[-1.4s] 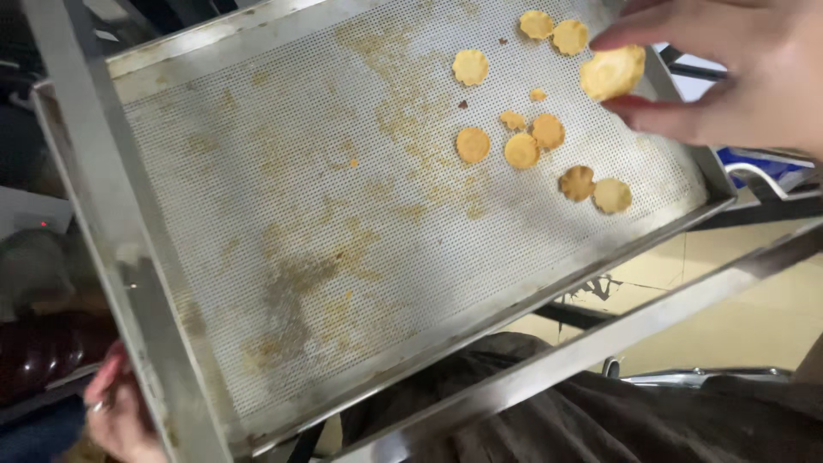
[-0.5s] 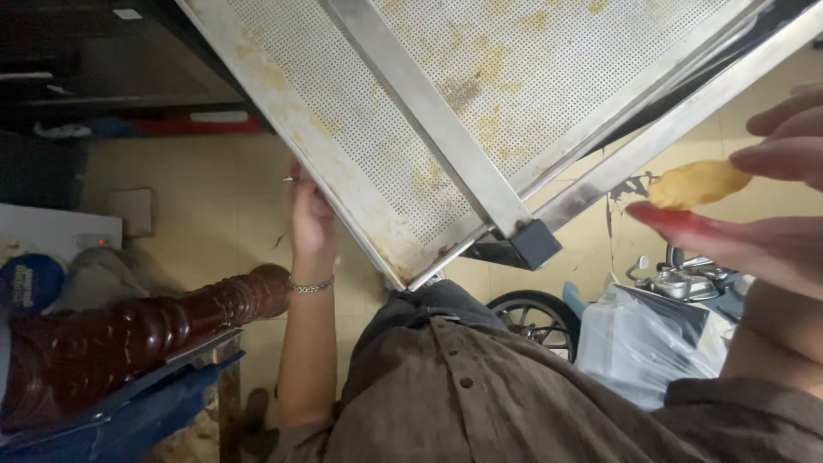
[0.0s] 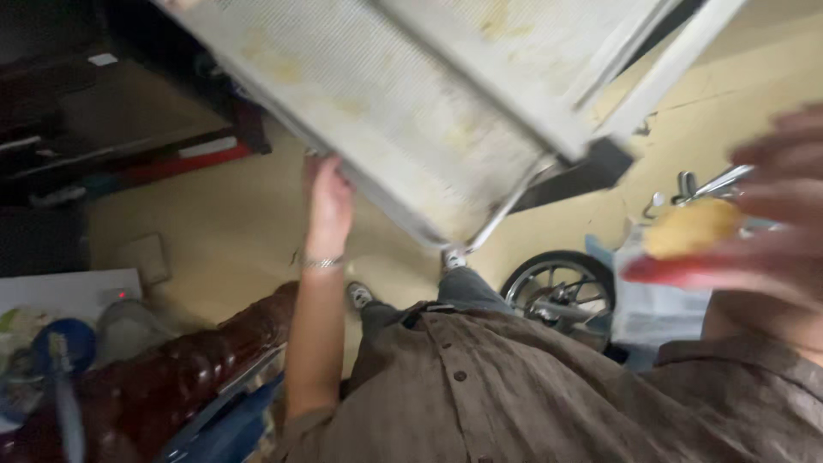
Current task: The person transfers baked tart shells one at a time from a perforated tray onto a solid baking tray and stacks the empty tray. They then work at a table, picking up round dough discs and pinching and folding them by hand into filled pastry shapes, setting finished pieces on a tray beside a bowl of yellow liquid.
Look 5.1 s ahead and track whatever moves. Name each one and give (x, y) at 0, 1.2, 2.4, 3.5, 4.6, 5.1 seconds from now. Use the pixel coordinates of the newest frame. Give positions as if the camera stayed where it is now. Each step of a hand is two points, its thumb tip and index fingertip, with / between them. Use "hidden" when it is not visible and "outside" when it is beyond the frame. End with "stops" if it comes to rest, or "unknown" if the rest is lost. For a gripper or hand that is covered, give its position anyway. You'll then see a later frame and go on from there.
solid aluminium baking tray: hidden (352, 240) (318, 264) (294, 275) (290, 268) (284, 269)
pale scalloped tart shell: (692, 229) (326, 282) (269, 313) (269, 325) (240, 257) (240, 257)
left hand: (336, 153)/(326, 136) (289, 334)/(284, 303) (280, 372)/(290, 337) (259, 382)/(269, 338) (258, 380)/(266, 339) (251, 388)/(261, 351)
right hand: (658, 277)/(716, 220) (338, 306)/(343, 267) (266, 252)/(259, 246) (252, 349)/(237, 316) unknown

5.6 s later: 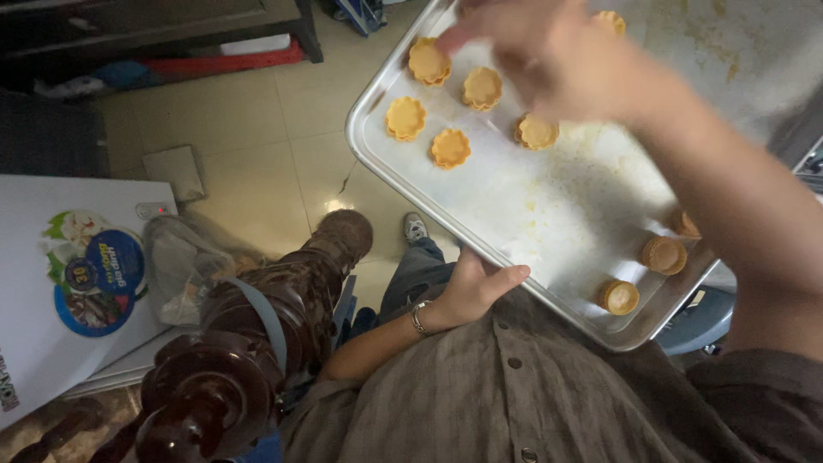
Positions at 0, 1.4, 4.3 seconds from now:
solid aluminium baking tray: (579, 148) (579, 141) (565, 174)
right hand: (524, 68)/(475, 51) outside (597, 75)/(608, 63)

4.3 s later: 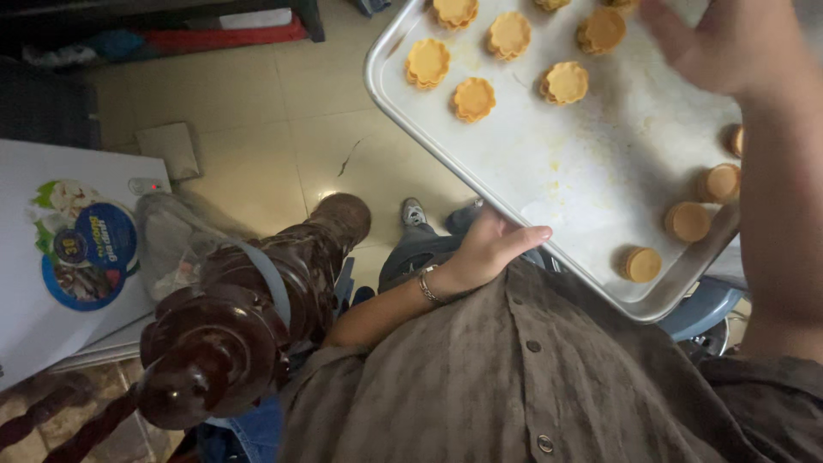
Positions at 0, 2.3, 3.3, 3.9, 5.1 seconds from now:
solid aluminium baking tray: (592, 129) (546, 150) (554, 135) (561, 123) (530, 138)
round finely fluted tart shell: (737, 139) (659, 141) (498, 131) stops
left hand: (543, 233)/(545, 200) (511, 245)/(514, 213) (499, 240)/(502, 214) (491, 237)/(494, 214) (492, 163)/(493, 127)
right hand: (633, 18)/(645, 5) (642, 187)/(646, 141) (716, 224)/(721, 224) (664, 270)/(672, 269) (650, 308)/(657, 306)

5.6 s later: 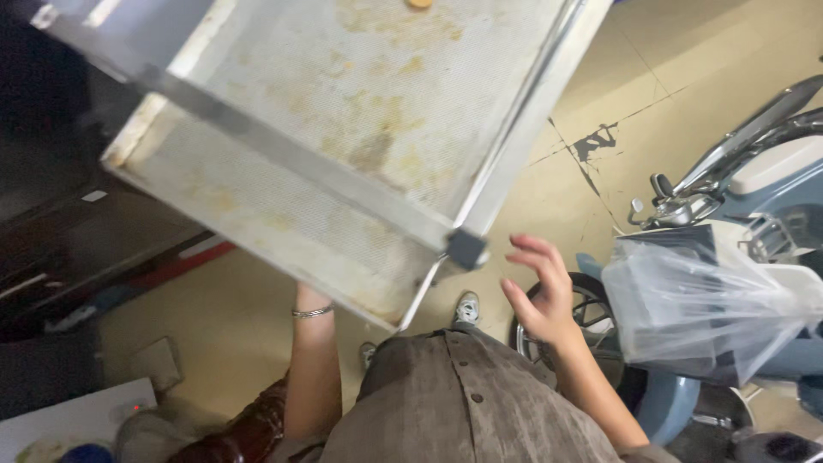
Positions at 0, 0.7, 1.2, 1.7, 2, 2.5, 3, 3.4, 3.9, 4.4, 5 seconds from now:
left hand: (315, 211)/(318, 189) (411, 266)/(429, 261) (457, 239)/(465, 251) (550, 106)/(555, 116) outside/(618, 3) outside outside outside outside outside outside
right hand: (507, 280)/(514, 256) (576, 33)/outside (568, 111)/(562, 94) (696, 103)/(693, 110) outside outside outside outside outside outside outside

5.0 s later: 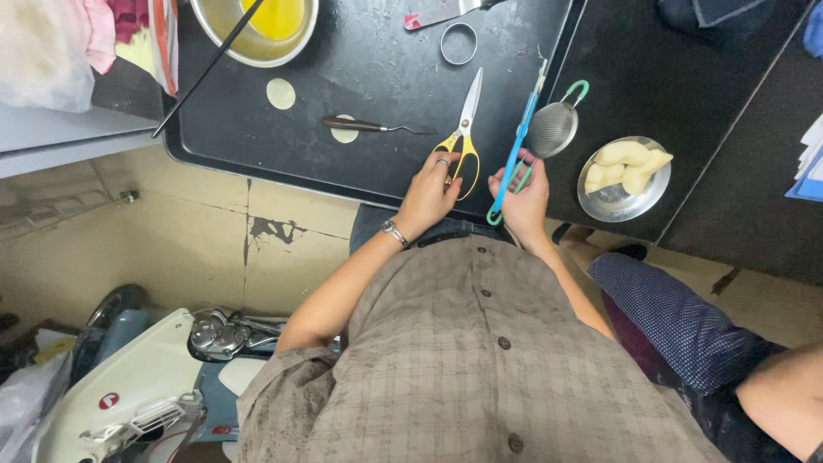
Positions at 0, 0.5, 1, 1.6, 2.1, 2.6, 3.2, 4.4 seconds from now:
blue-handled scissors: (521, 135) (527, 145) (572, 151) (542, 145) (587, 218) (589, 310) (730, 448) outside
small strainer with green handle: (550, 131) (544, 149) (601, 167) (691, 142) (749, 247) (738, 389) outside outside
pink-stained knife with black handle: (450, 10) (450, 10) outside (539, 141) (598, 220) (613, 314) outside outside
left hand: (460, 179)/(459, 157) (493, 59)/(498, 44) outside (492, 207)/(518, 197) (633, 14)/outside outside outside outside
right hand: (480, 163)/(512, 131) (497, 156)/(515, 135) (548, 149)/(548, 134) (516, 172)/(515, 141) (546, 235)/(570, 207) (564, 298)/(583, 295) (712, 426)/(713, 429) outside

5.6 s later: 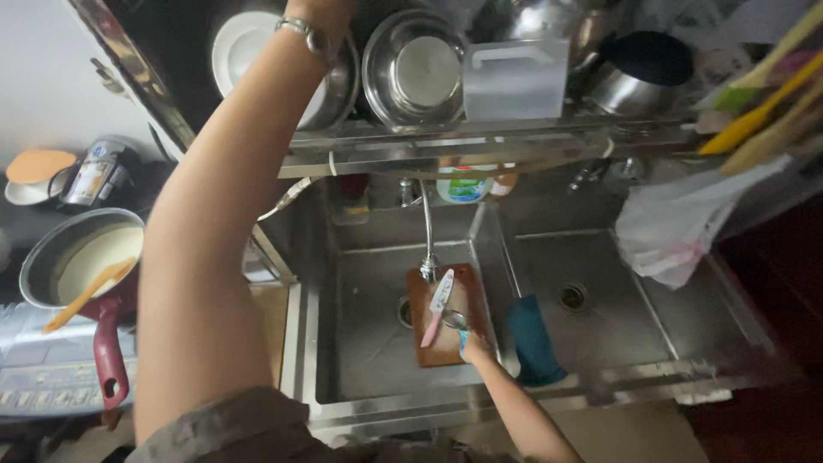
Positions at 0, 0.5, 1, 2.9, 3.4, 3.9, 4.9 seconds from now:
small strainer with green handle: (453, 319) (492, 291) (523, 347) hidden hidden hidden hidden
right hand: (452, 332)/(459, 322) (462, 339)/(468, 335) (465, 354)/(463, 352) unknown

